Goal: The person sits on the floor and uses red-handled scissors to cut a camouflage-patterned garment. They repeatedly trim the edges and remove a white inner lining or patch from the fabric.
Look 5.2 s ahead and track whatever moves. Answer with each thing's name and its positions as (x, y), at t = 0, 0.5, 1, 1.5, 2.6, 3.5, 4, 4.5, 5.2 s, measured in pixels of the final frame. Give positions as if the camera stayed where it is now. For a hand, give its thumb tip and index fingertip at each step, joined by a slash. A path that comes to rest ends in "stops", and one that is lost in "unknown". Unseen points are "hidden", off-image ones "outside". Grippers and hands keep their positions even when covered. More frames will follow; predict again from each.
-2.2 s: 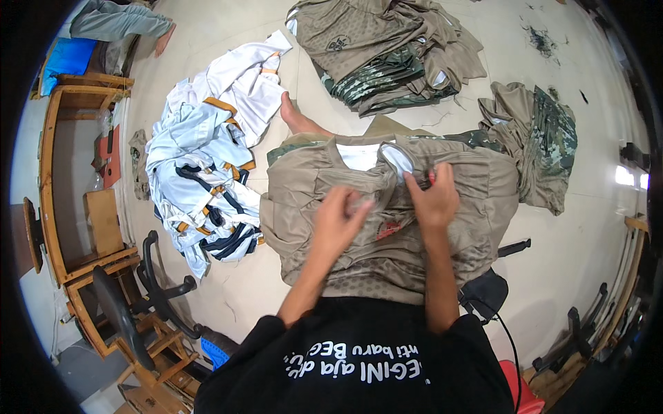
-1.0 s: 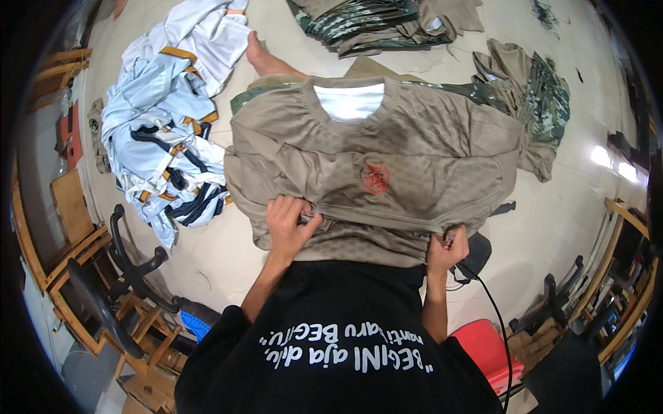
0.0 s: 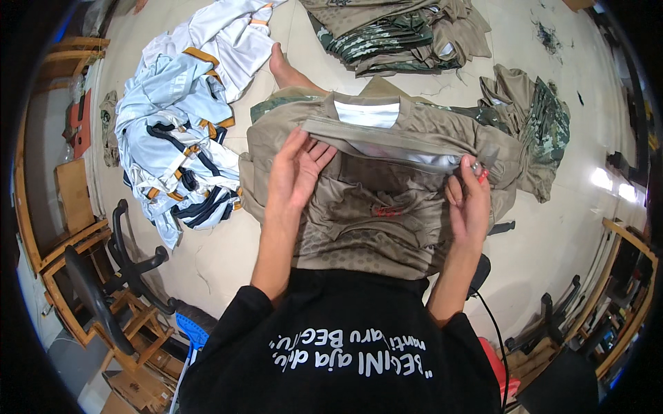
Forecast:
red-handled thread snips: (480, 172) (476, 160) (474, 161) (461, 271) (449, 127) (433, 176) (434, 167) (446, 144) (401, 184)
khaki camouflage jersey: (381, 197) (385, 199) (384, 201) (380, 247) (365, 255) stops
khaki camouflage jersey: (414, 120) (414, 120) (414, 120) (414, 120) (382, 187) stops
left hand: (300, 131)/(314, 123) (308, 125)/(333, 128) (321, 121)/(353, 132) (311, 240)/(330, 221) (378, 130)/(383, 114) (400, 144)/(370, 86) (402, 153)/(367, 92) (403, 156)/(378, 98) (380, 144)/(377, 141)
right hand: (469, 160)/(463, 162) (469, 158)/(470, 167) (472, 158)/(471, 166) (444, 267)/(445, 251) (437, 129)/(437, 134) (414, 160)/(415, 155) (412, 151)/(421, 145) (421, 148)/(419, 150) (413, 160)/(387, 187)

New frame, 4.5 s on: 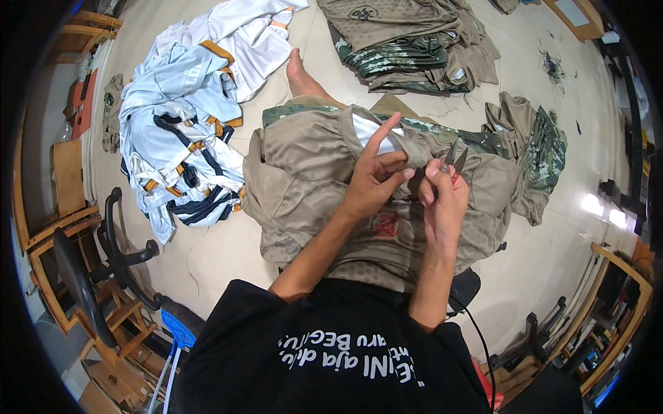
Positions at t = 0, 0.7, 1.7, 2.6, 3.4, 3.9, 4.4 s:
red-handled thread snips: (454, 166) (407, 201) (419, 187) (533, 277) (381, 124) (383, 128) (378, 124)
khaki camouflage jersey: (391, 204) (388, 203) (387, 202) (387, 200) (374, 200) stops
left hand: (413, 174)/(394, 116) (391, 161)/(388, 158) (394, 167)/(394, 165) (362, 144)/(351, 140) (324, 135)/(325, 121) (331, 137)/(337, 120) (348, 129)/(345, 126)
right hand: (430, 168)/(428, 169) (421, 179)/(394, 202) (427, 172)/(408, 177) (535, 271)/(535, 274) (370, 117)/(359, 122) (354, 129)/(354, 132) (353, 127)/(357, 126)

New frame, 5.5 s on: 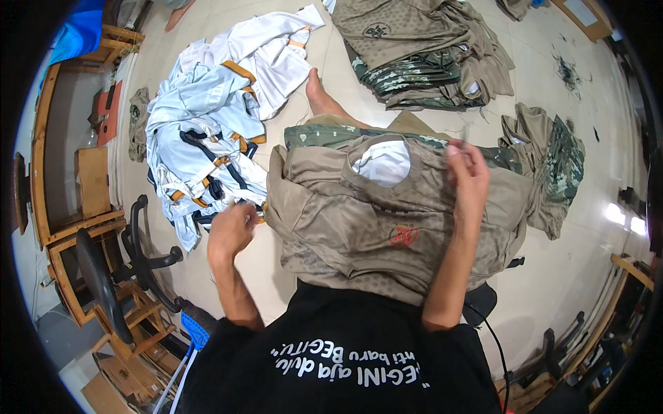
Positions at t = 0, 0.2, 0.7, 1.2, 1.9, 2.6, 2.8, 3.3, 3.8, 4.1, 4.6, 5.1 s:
red-handled thread snips: (463, 145) (454, 165) (439, 228) (379, 208) (366, 209) (369, 206) (371, 206) (362, 211) (361, 210) (363, 208) (460, 222) (444, 227)
khaki camouflage jersey: (394, 215) (394, 215) (386, 237) (365, 237) (361, 237) (362, 236) (361, 235) (360, 237) (360, 237) (360, 236) (393, 235) (396, 236)
left hand: (251, 220)/(254, 213) (284, 208)/(272, 195) (334, 224)/(335, 215) (340, 220)/(339, 210) (339, 219)/(334, 200) (338, 212)/(338, 202) (337, 208)/(335, 204) (329, 208)/(328, 207) (333, 214)/(330, 212) (315, 225)/(311, 223) (346, 225)/(345, 219) (421, 219)/(423, 210)
right hand: (446, 151)/(448, 148) (432, 156)/(444, 157) (436, 227)/(442, 210) (368, 210)/(373, 201) (360, 213)/(370, 214) (363, 207)/(369, 210) (364, 208)/(369, 211) (360, 223)/(362, 201) (360, 218)/(361, 201) (365, 213)/(369, 195) (450, 215)/(459, 206) (440, 228)/(451, 215)

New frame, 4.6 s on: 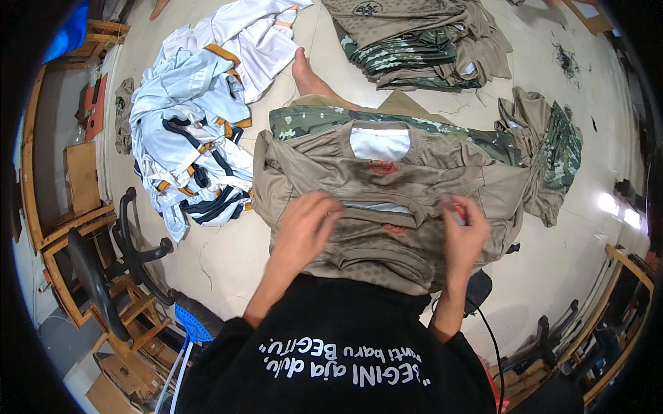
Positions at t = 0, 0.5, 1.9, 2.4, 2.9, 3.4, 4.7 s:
red-handled thread snips: (457, 212) (440, 217) (446, 208) (479, 168) (481, 168) (455, 281) (453, 153)
khaki camouflage jersey: (385, 226) (389, 226) (381, 220) (382, 214) (383, 213) (383, 232) (374, 267)
left hand: (336, 216)/(334, 209) (415, 208)/(418, 199) (316, 189)/(314, 184) (306, 148)/(309, 146) (305, 143)/(315, 143) (314, 262)/(324, 251) (393, 106)/(394, 109)
right hand: (446, 205)/(455, 195) (435, 218)/(446, 205) (439, 205)/(447, 195) (465, 165)/(460, 157) (467, 165)/(461, 157) (440, 277)/(445, 263) (441, 149)/(441, 151)

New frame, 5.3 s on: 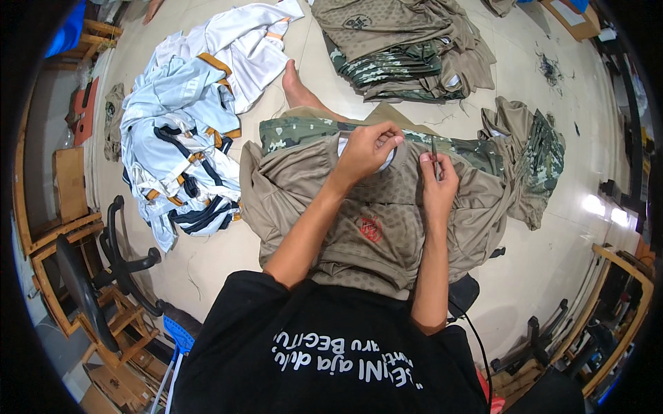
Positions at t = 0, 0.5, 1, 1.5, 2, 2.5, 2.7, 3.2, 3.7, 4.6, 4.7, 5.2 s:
red-handled thread snips: (435, 160) (433, 162) (432, 166) (425, 153) (448, 154) (430, 162) (448, 166) (453, 177) (437, 188) (437, 201) stops
left hand: (401, 141)/(399, 139) (388, 113)/(386, 115) (407, 130)/(397, 129) (410, 126)/(400, 124) (403, 142)/(400, 134) (384, 116)/(383, 113) (367, 95)/(361, 94) (399, 162)/(389, 153) (404, 189)/(386, 156) (408, 184)/(389, 153) stops
right hand: (425, 158)/(425, 159) (424, 159)/(424, 159) (422, 158)/(426, 160) (417, 150)/(428, 154) (440, 147)/(447, 153) (422, 159)/(433, 159) (439, 158)/(446, 158) (444, 168)/(452, 166) (426, 179)/(434, 173) (429, 195)/(427, 208) (429, 196)/(429, 210) (429, 196)/(432, 209)

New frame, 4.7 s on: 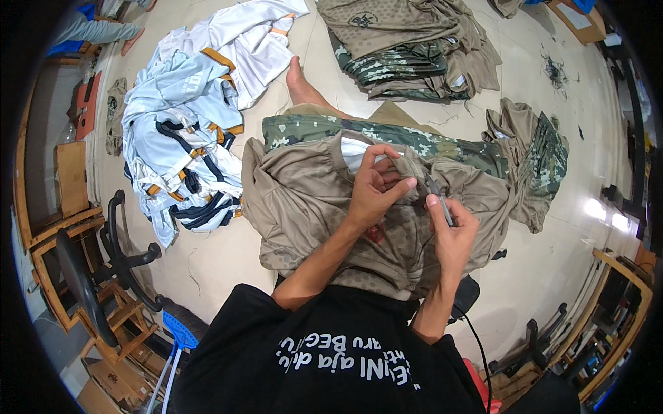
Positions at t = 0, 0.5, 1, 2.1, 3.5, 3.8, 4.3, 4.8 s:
red-handled thread snips: (440, 202) (440, 201) (441, 203) (442, 201) (438, 204) (435, 203) (460, 201) (441, 192)
left hand: (412, 184)/(394, 153) (413, 186)/(396, 153) (412, 185)/(395, 153) (413, 186)/(395, 153) (410, 181)/(406, 177) (412, 183)/(409, 178) (360, 100)/(358, 94) (409, 161)/(393, 130)
right hand: (433, 197)/(432, 211) (433, 197)/(436, 210) (434, 198)/(437, 210) (434, 202)/(448, 196) (430, 203)/(443, 196) (429, 201)/(441, 195) (448, 192)/(464, 187) (431, 193)/(445, 186)

